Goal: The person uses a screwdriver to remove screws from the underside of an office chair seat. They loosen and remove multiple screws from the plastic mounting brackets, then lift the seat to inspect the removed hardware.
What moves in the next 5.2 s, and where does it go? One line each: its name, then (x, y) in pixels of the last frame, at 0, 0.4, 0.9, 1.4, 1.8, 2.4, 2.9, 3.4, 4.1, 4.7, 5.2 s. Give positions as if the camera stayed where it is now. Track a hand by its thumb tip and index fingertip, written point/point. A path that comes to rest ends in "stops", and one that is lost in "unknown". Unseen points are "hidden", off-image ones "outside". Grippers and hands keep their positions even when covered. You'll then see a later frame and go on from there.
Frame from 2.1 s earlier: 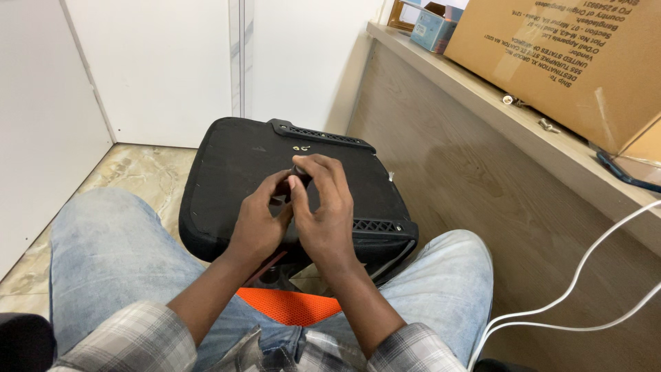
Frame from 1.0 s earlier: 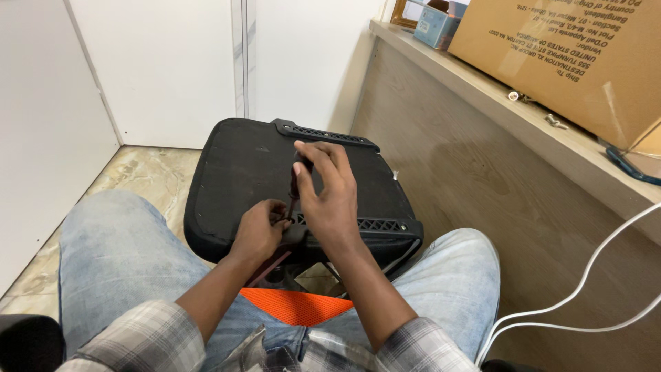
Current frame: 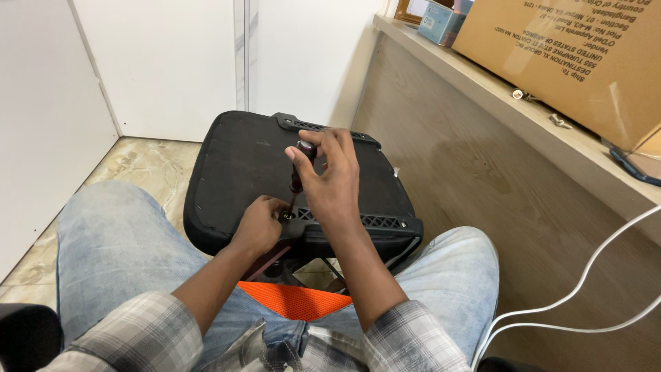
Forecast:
left hand: (272, 218)/(287, 208) (272, 214)/(285, 207) (275, 210)/(285, 206) (281, 213)/(286, 209) (295, 215)/(287, 208) (289, 185)/(294, 168) (296, 194)/(292, 176) (294, 188)/(291, 169) (291, 193)/(286, 174) (295, 192)/(299, 171) (292, 192)/(294, 174)
right hand: (293, 155)/(304, 137) (289, 153)/(299, 141) (299, 156)/(309, 130) (282, 164)/(296, 140) (284, 165)/(303, 141) (300, 159)/(293, 136) (284, 165)/(300, 146) (286, 166)/(292, 148) (282, 171)/(295, 147) (291, 163)/(292, 147) (286, 167)/(295, 146)

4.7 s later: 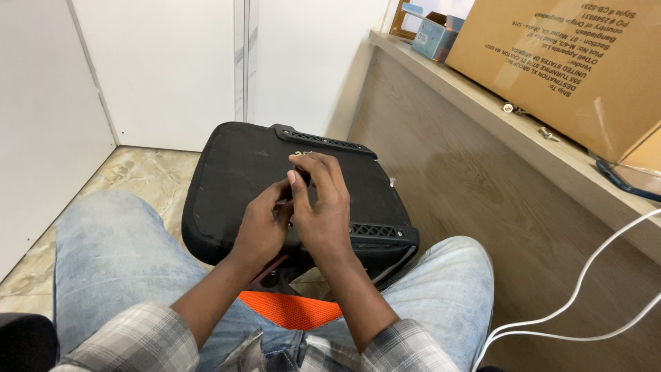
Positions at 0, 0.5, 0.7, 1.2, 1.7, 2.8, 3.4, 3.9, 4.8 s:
red and black screwdriver: (292, 190) (296, 184) (295, 186) (295, 184) (289, 184) (361, 187) (419, 217) (392, 219) (306, 203)
black office chair seat with armrests: (294, 195) (294, 195) (294, 195) (294, 195) (294, 195) (294, 195) (295, 182) (297, 169) (293, 162)
left hand: (294, 201)/(297, 181) (291, 201)/(293, 183) (294, 201)/(295, 179) (294, 200)/(296, 180) (292, 196)/(288, 189) (289, 225)/(292, 222) (298, 225)/(287, 222) (297, 226)/(283, 217) (290, 219)/(273, 207)
right hand: (290, 173)/(292, 158) (285, 177)/(294, 157) (297, 172)/(302, 151) (291, 175)/(298, 152) (274, 185)/(286, 157) (370, 178)/(402, 157) (444, 222)/(466, 235) (415, 223)/(430, 233) (328, 205)/(338, 200)

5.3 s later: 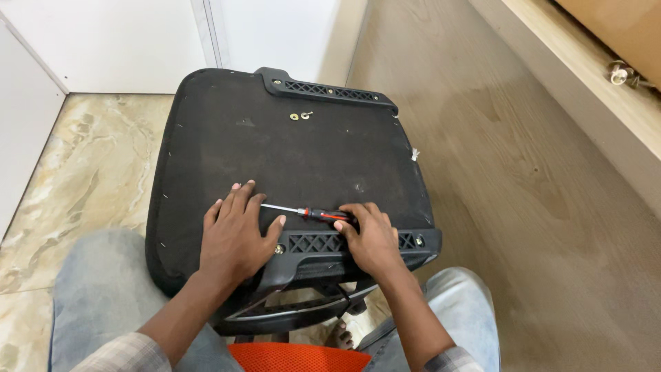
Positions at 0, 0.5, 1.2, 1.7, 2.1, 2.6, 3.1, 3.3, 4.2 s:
red and black screwdriver: (312, 213) (361, 206) (364, 200) (342, 188) (319, 180) (323, 181) (331, 194) (335, 196) (329, 180)
black office chair seat with armrests: (288, 172) (284, 178) (289, 178) (287, 175) (268, 166) (261, 171) (274, 168) (273, 170) (259, 160)
left hand: (279, 219)/(259, 194) (301, 222)/(262, 176) (318, 283)/(301, 222) (306, 276)/(282, 214) (277, 265)/(252, 206) (269, 263)/(245, 201) (262, 260)/(256, 196) (262, 257)/(256, 196) (292, 222)/(289, 208)
right hand: (337, 224)/(342, 209) (381, 223)/(391, 214) (382, 217)/(392, 210) (360, 207)/(370, 197) (332, 198)/(343, 187) (337, 196)/(348, 186) (342, 214)/(353, 203) (344, 213)/(356, 200) (339, 167)/(349, 138)

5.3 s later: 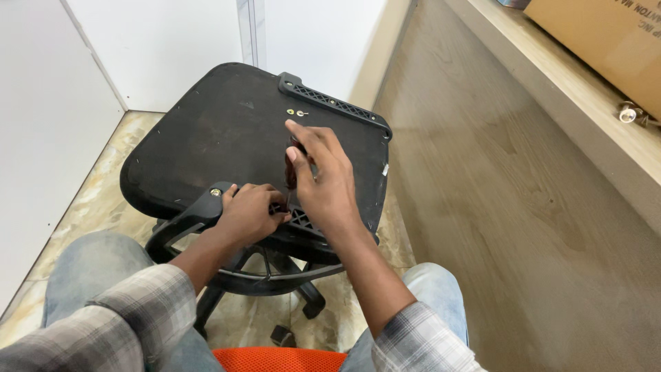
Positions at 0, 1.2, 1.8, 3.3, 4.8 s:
left hand: (289, 217)/(284, 210) (289, 222)/(286, 212) (295, 212)/(288, 204) (278, 204)/(277, 205) (288, 171)/(285, 162)
right hand: (291, 152)/(290, 122) (304, 153)/(301, 129) (290, 160)/(285, 128) (279, 156)/(278, 118) (281, 153)/(279, 124)

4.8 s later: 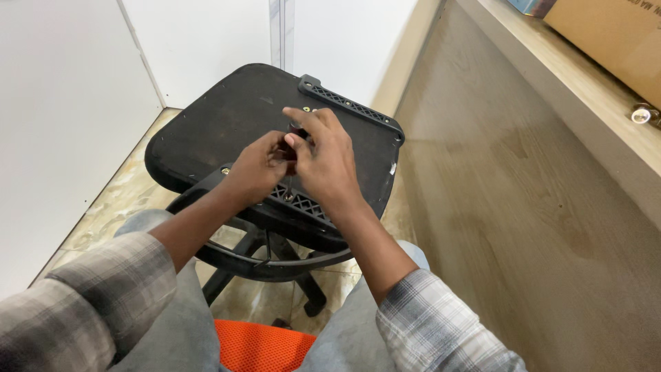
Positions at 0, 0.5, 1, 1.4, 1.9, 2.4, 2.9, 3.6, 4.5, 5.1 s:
red and black screwdriver: (291, 154) (293, 152) (292, 153) (292, 153) (289, 154) (294, 157) (292, 151) (296, 154) (303, 162) (301, 177)
left hand: (296, 159)/(294, 151) (291, 160)/(288, 154) (298, 161)/(298, 151) (296, 160)/(297, 146) (294, 156)/(293, 145) (294, 157)/(292, 145) (296, 156)/(300, 137) (297, 155)/(305, 142) (300, 160)/(305, 136) (306, 193)/(304, 177)
right hand: (288, 138)/(289, 110) (285, 141)/(292, 113) (292, 140)/(295, 113) (287, 137)/(292, 111) (286, 141)/(285, 113) (289, 142)/(292, 120) (292, 138)/(293, 109) (302, 135)/(292, 114) (302, 144)/(301, 115) (305, 167)/(295, 121)

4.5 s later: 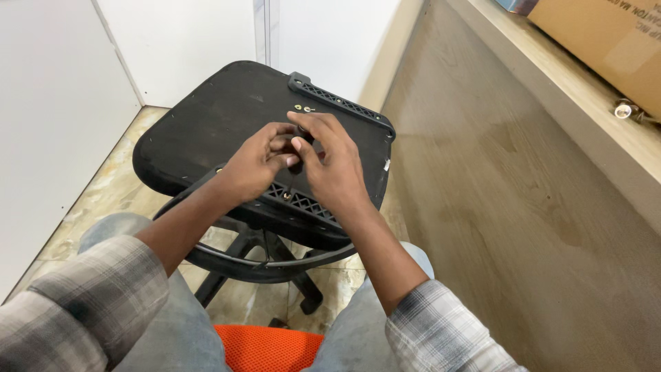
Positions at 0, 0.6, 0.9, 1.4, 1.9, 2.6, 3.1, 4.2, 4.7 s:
red and black screwdriver: (295, 159) (293, 174) (299, 169) (272, 164) (352, 158) (399, 234) (365, 234) (304, 174) (293, 147)
black office chair seat with armrests: (266, 150) (266, 150) (271, 153) (265, 157) (266, 171) (270, 173) (243, 162) (194, 129) (173, 104)
left hand: (292, 157)/(296, 132) (299, 190)/(296, 174) (287, 231)/(285, 200) (268, 231)/(269, 205) (256, 210)/(242, 208) (199, 180)/(181, 201) (158, 163)/(138, 187) (117, 161)/(87, 181) (97, 139)/(68, 155)
right hand: (294, 141)/(293, 111) (298, 164)/(287, 118) (296, 162)/(291, 105) (260, 170)/(259, 112) (360, 128)/(395, 104) (381, 193)/(387, 201) (349, 187)/(356, 195) (288, 173)/(309, 167) (279, 146)/(301, 137)

